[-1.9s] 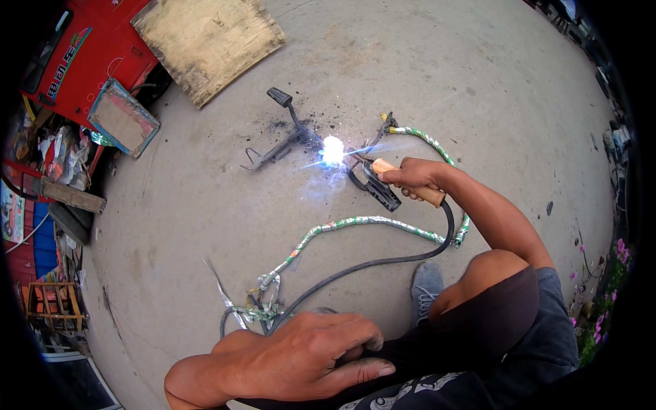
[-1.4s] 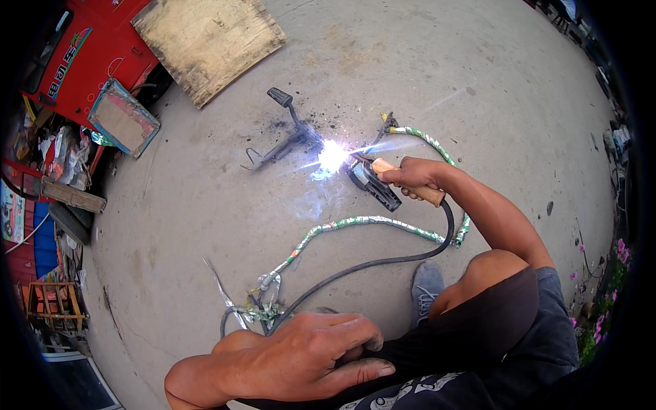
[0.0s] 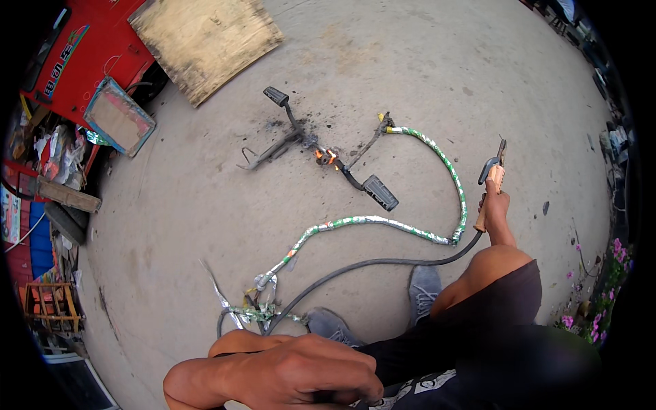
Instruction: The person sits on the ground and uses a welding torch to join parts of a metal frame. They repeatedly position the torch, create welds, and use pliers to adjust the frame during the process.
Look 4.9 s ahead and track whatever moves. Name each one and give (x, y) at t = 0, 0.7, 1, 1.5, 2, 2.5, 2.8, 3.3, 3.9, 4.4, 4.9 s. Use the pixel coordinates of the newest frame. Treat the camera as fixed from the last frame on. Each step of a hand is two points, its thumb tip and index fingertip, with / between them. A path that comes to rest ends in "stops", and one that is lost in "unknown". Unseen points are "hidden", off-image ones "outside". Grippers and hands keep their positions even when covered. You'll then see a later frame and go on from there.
orange welding electrode holder: (493, 184) (508, 220) (507, 219) (502, 216) (495, 217) stops
orange-handled pliers: hidden hidden hidden hidden hidden hidden hidden hidden (474, 317) (482, 273) (485, 214)
left hand: outside/(357, 401) outside/(347, 401) outside/(358, 397) (362, 407)/(370, 399) outside outside/(363, 409) outside outside/(342, 403) (341, 306)/(328, 295) (373, 332)/(357, 315) (364, 368)/(354, 344)
right hand: (487, 177)/(486, 192) (507, 209)/(500, 222) (502, 213)/(495, 226) (499, 213)/(494, 223) (487, 224)/(487, 233) (454, 278)/(459, 283) (446, 290)/(452, 292) (446, 289)/(452, 288) (465, 308)/(471, 310) (470, 324)/(475, 324) (487, 235)/(484, 234)

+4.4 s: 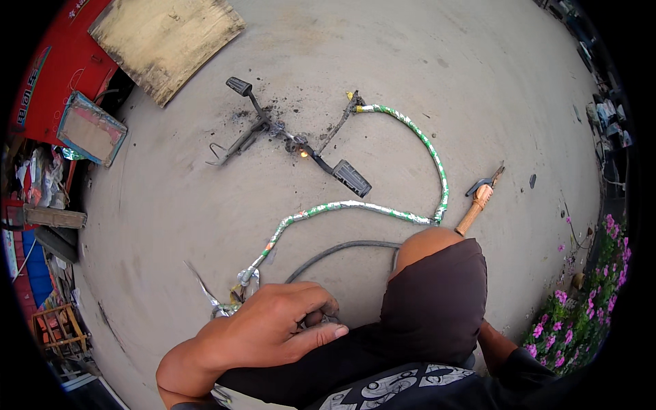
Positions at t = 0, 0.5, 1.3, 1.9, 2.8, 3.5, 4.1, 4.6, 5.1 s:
orange-handled pliers: (468, 252) (468, 193) (303, 129) (315, 133) (309, 128) (312, 127) (293, 123) (298, 127) (313, 129)
left hand: (344, 334)/(328, 317) (337, 372)/(327, 347) (323, 398)/(310, 377) stops
right hand: (462, 300)/(467, 300) (471, 215)/(468, 213) (315, 129)/(318, 123) (316, 133)/(322, 124) (316, 129)/(318, 121) (328, 127)/(323, 122) (318, 126)/(315, 118) (323, 129)/(314, 123) (331, 128)/(323, 123)

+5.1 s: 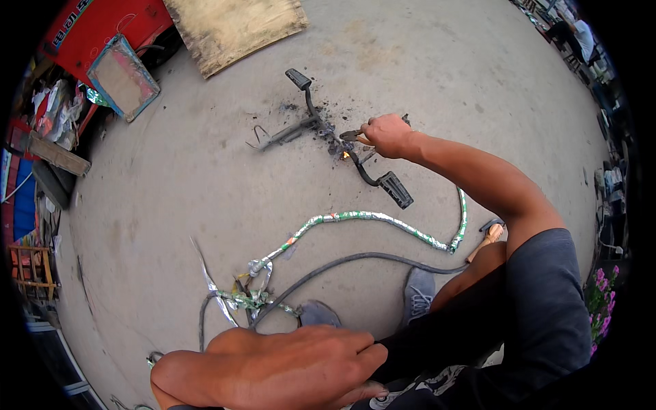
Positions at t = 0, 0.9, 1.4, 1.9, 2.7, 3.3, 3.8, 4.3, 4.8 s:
orange-handled pliers: (359, 136) (351, 125) (359, 131) (366, 145) (367, 148) (369, 146) (367, 147) (357, 129) (362, 128)
right hand: (376, 140)/(369, 133) (367, 137)/(368, 135) (374, 142)/(371, 136) (380, 151)/(377, 145) (381, 150)/(381, 145) (382, 147)/(377, 140) (381, 150)/(378, 143) (370, 141)/(372, 136) (373, 140)/(375, 137)

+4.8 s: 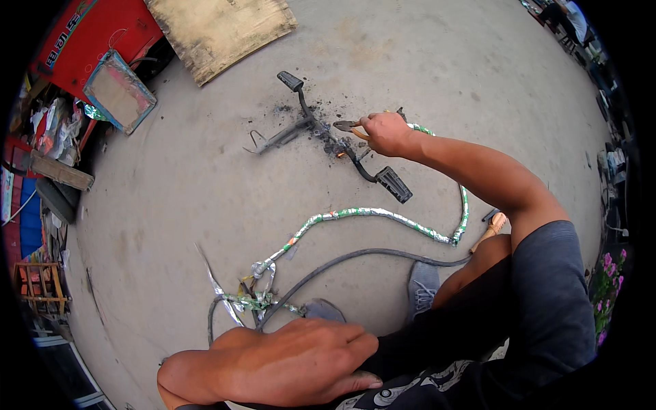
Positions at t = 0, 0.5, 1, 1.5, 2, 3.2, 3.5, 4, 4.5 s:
orange-handled pliers: (355, 128) (357, 144) (358, 144) (349, 129) (355, 133) (358, 137) (354, 135) (370, 203) (377, 289)
left hand: (366, 386)/(356, 363) (365, 386)/(355, 363) (364, 387)/(354, 361) (368, 387)/(356, 362) (372, 381)/(350, 359) (374, 382)/(352, 359) (374, 383)/(352, 360) (369, 373)/(344, 352) (376, 331)/(357, 314)
right hand: (367, 140)/(369, 136) (372, 147)/(368, 143) (368, 147)/(368, 141) (367, 142)/(369, 140) (372, 147)/(370, 141) (372, 148)/(373, 145) (369, 150)/(373, 145) (391, 212)/(385, 195) (393, 269)/(387, 262)

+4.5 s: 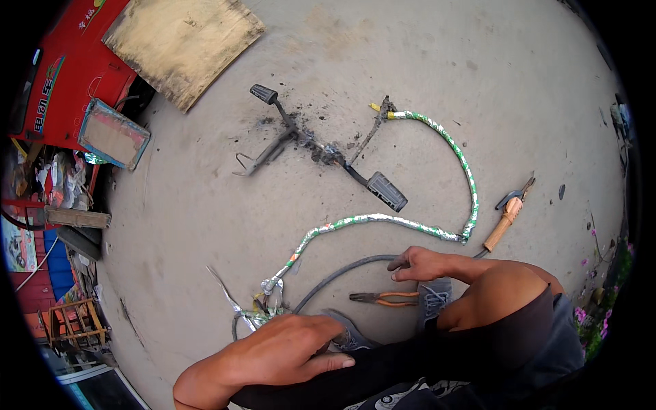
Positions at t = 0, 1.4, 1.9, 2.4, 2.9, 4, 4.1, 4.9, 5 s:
left hand: (351, 365)/(337, 345) (358, 342)/(341, 322) (361, 344)/(337, 331) (373, 369)/(366, 339) (361, 397)/(380, 363) outside/(377, 404) outside/(377, 406) outside outside
right hand: (397, 275)/(392, 265) (371, 223)/(383, 227) (372, 223)/(384, 227) (373, 222)/(383, 224) (374, 218)/(385, 222) (375, 208)/(385, 212) stops

